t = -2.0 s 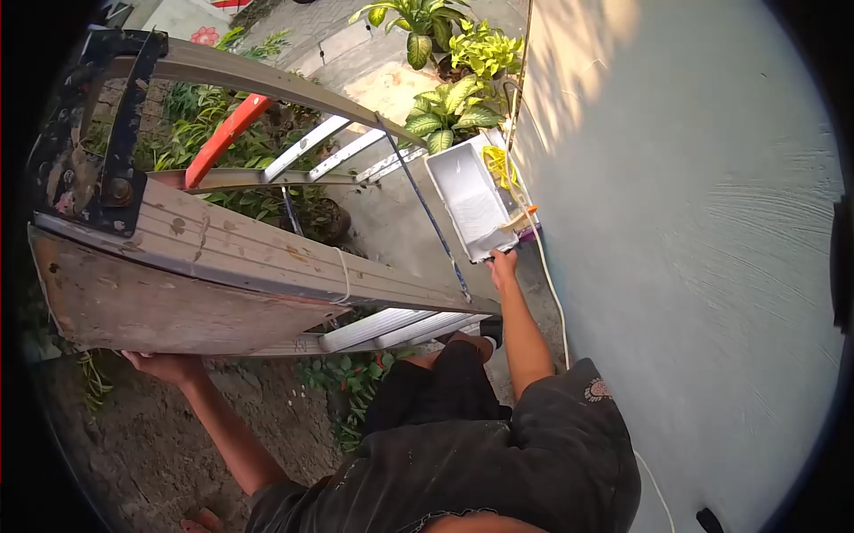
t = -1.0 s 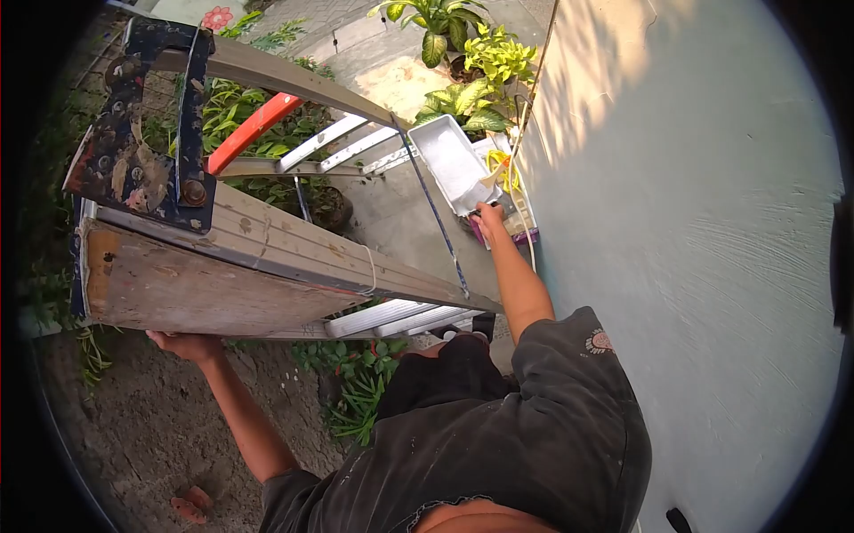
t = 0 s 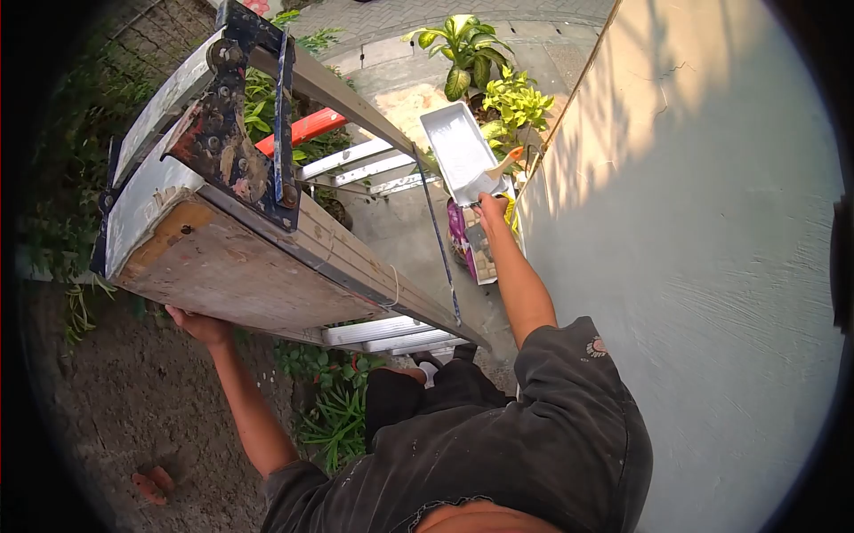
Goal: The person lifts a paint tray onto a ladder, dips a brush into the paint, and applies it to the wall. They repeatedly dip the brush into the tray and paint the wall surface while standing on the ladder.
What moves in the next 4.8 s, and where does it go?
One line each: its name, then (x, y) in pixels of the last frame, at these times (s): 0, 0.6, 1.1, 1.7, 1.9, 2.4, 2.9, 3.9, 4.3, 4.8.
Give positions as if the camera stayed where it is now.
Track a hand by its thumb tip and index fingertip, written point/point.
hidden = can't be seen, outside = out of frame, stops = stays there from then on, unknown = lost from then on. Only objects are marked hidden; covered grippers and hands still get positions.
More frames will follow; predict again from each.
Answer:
white paint tray: (462, 152) (468, 137) (481, 124) (469, 41) (451, 14) (266, 47) (195, 139) (204, 145) (205, 151) (118, 155)
orange-handled paintbrush: (494, 173) (503, 164) (513, 160) (538, 77) (534, 37) outside (177, 16) (189, 37) (189, 37) (170, 36)
left hand: (165, 307)/(170, 276) (171, 307)/(182, 273) (183, 304)/(202, 279) (204, 305)/(225, 275) (217, 304)/(235, 278) (228, 296)/(234, 277) (215, 290)/(217, 269) (185, 296)/(209, 267) (163, 294)/(190, 272) (42, 265)/(83, 176)
right hand: (478, 196)/(489, 192) (486, 191)/(496, 178) (484, 196)/(493, 183) (503, 146)/(511, 131) (501, 126)/(512, 107) (285, 40)/(331, 29) (166, 29)/(198, 31) (169, 69)/(224, 34) unknown

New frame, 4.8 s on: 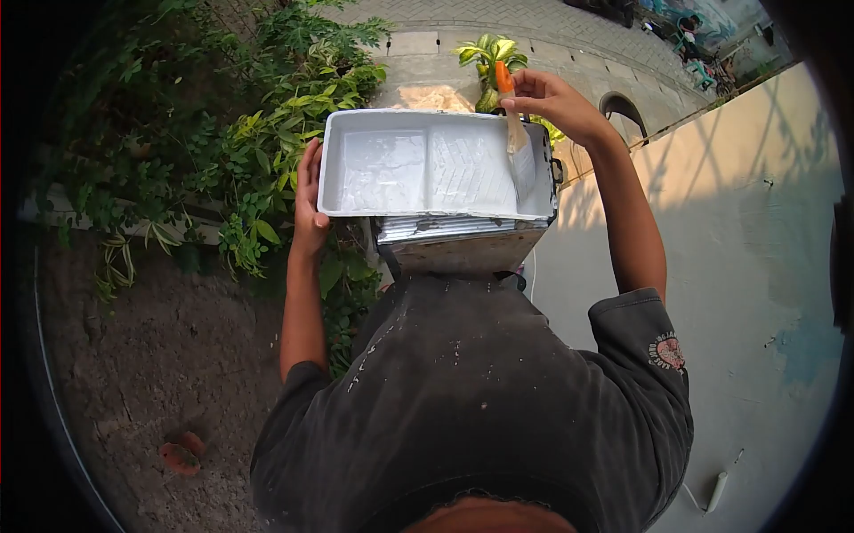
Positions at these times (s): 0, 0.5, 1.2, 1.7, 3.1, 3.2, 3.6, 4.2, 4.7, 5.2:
orange-handled paintbrush: (515, 129) (516, 116) (379, 115) (411, 134) (814, 315) (817, 343) hidden (822, 352) (771, 326) hidden
left hand: (323, 224)/(314, 140) (378, 228)/(332, 155) (386, 216)/(345, 170) (387, 215)/(348, 170) (278, 138)/(280, 137) (238, 139)/(241, 136) (421, 379)/(421, 382) (588, 339)/(590, 345) (614, 293)/(615, 293) (576, 278)/(578, 275)
right hand: (503, 103)/(505, 96) (526, 104)/(531, 92) (363, 113)/(375, 90) (434, 127)/(422, 117) (811, 376)/(815, 361) (810, 400)/(815, 385) unknown

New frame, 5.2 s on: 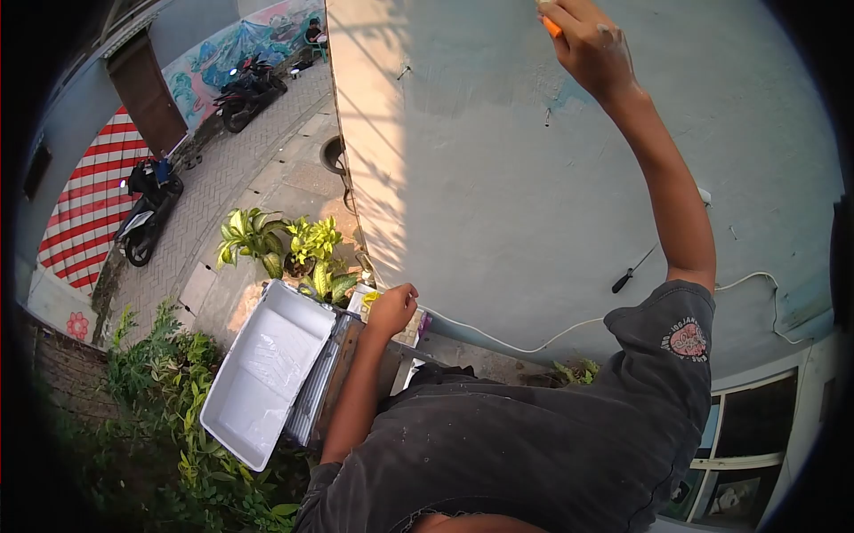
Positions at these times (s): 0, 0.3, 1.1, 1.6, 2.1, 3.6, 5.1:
orange-handled paintbrush: (547, 19) (492, 116) (483, 128) (577, 38) (570, 106) (542, 112) (477, 104)
left hand: (412, 300)/(412, 296) (410, 308)/(407, 301) (412, 311)/(403, 302) (413, 309)/(404, 299) (413, 308)/(402, 297) (408, 313)/(393, 303) (428, 298)/(429, 292)
right hand: (551, 21)/(549, 13) (502, 119)/(496, 114) (493, 136)/(488, 134) (584, 57)/(579, 47) (577, 109)/(578, 105) (552, 124)/(550, 119) (476, 120)/(472, 120)

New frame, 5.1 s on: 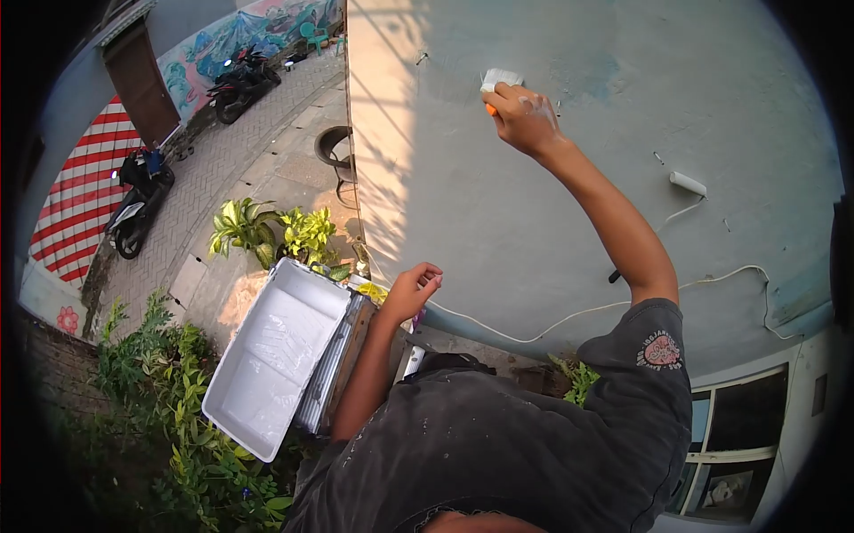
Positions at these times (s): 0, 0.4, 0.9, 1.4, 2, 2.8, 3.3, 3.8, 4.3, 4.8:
orange-handled paintbrush: (498, 91) (527, 6) (464, 38) (438, 90) (369, 111) (465, 61) (430, 106) (479, 22) (372, 134) (217, 349)
left hand: (439, 280)/(439, 274) (435, 276)/(439, 271) (434, 277)/(436, 273) (420, 288)/(421, 285) (422, 290)/(423, 286) (423, 289)/(427, 286) (424, 288)/(426, 285) (426, 288)/(429, 286) (424, 289)/(425, 285) (424, 289)/(422, 281)
right hand: (496, 105)/(492, 105) (517, 4)/outside (461, 36)/(465, 31) (441, 94)/(441, 92) (380, 96)/(384, 86) (470, 66)/(473, 63) (431, 113)/(430, 109) (485, 14)/(483, 8) (381, 115)/(388, 111) (206, 341)/(209, 326)

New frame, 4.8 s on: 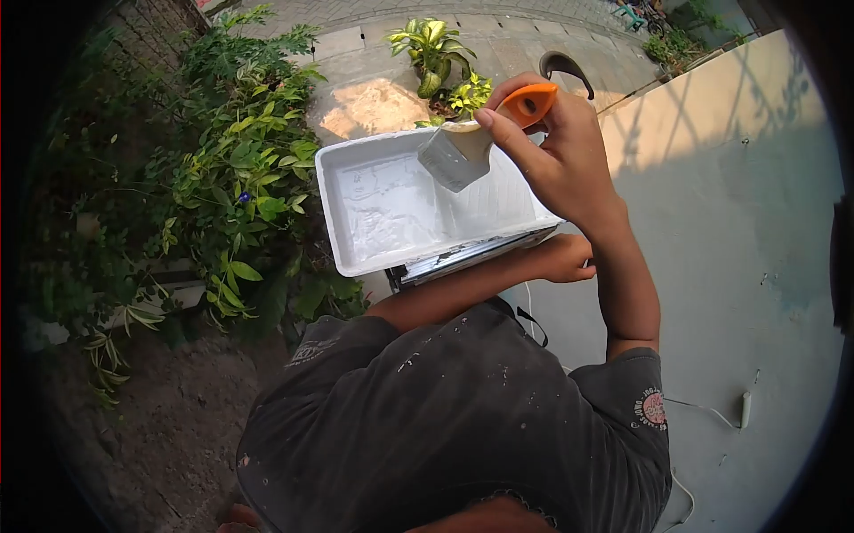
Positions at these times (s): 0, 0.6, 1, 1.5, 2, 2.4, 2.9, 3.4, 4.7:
orange-handled paintbrush: (480, 133) (474, 162) (465, 197) (468, 187) (496, 151) (494, 155) (418, 190) (378, 207) (463, 170)
left hand: (595, 269)/(598, 261) (599, 261)/(598, 256) (593, 258)/(603, 251) (596, 255)/(613, 252) (602, 264)/(601, 257) (602, 267)/(599, 264) (591, 275)/(596, 268) (597, 267)/(598, 263) (601, 265)/(594, 260)
right hand: (487, 114)/(496, 105) (468, 146)/(483, 140) (461, 193)/(473, 190) (470, 181)/(480, 176) (496, 142)/(507, 141) (490, 152)/(507, 147) (408, 180)/(426, 173) (369, 202)/(386, 189) (474, 139)/(484, 135)

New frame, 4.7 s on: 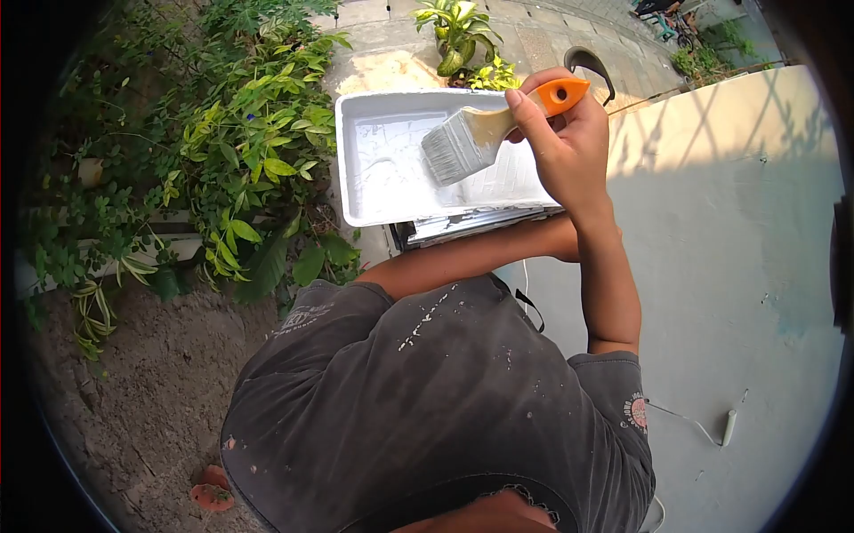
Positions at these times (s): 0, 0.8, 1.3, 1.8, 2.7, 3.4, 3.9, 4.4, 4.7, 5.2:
orange-handled paintbrush: (491, 129) (693, 214) (774, 384) (771, 349) (805, 395) (787, 370) (801, 371) (775, 337) (784, 329) (798, 314)
right hand: (507, 99)/(517, 98) (704, 243)/(701, 224) (767, 396)/(771, 395) (767, 351)/(771, 348) (809, 389)/(812, 388) (777, 375)/(781, 374) (797, 372)/(800, 371) (776, 340)/(779, 337) unknown

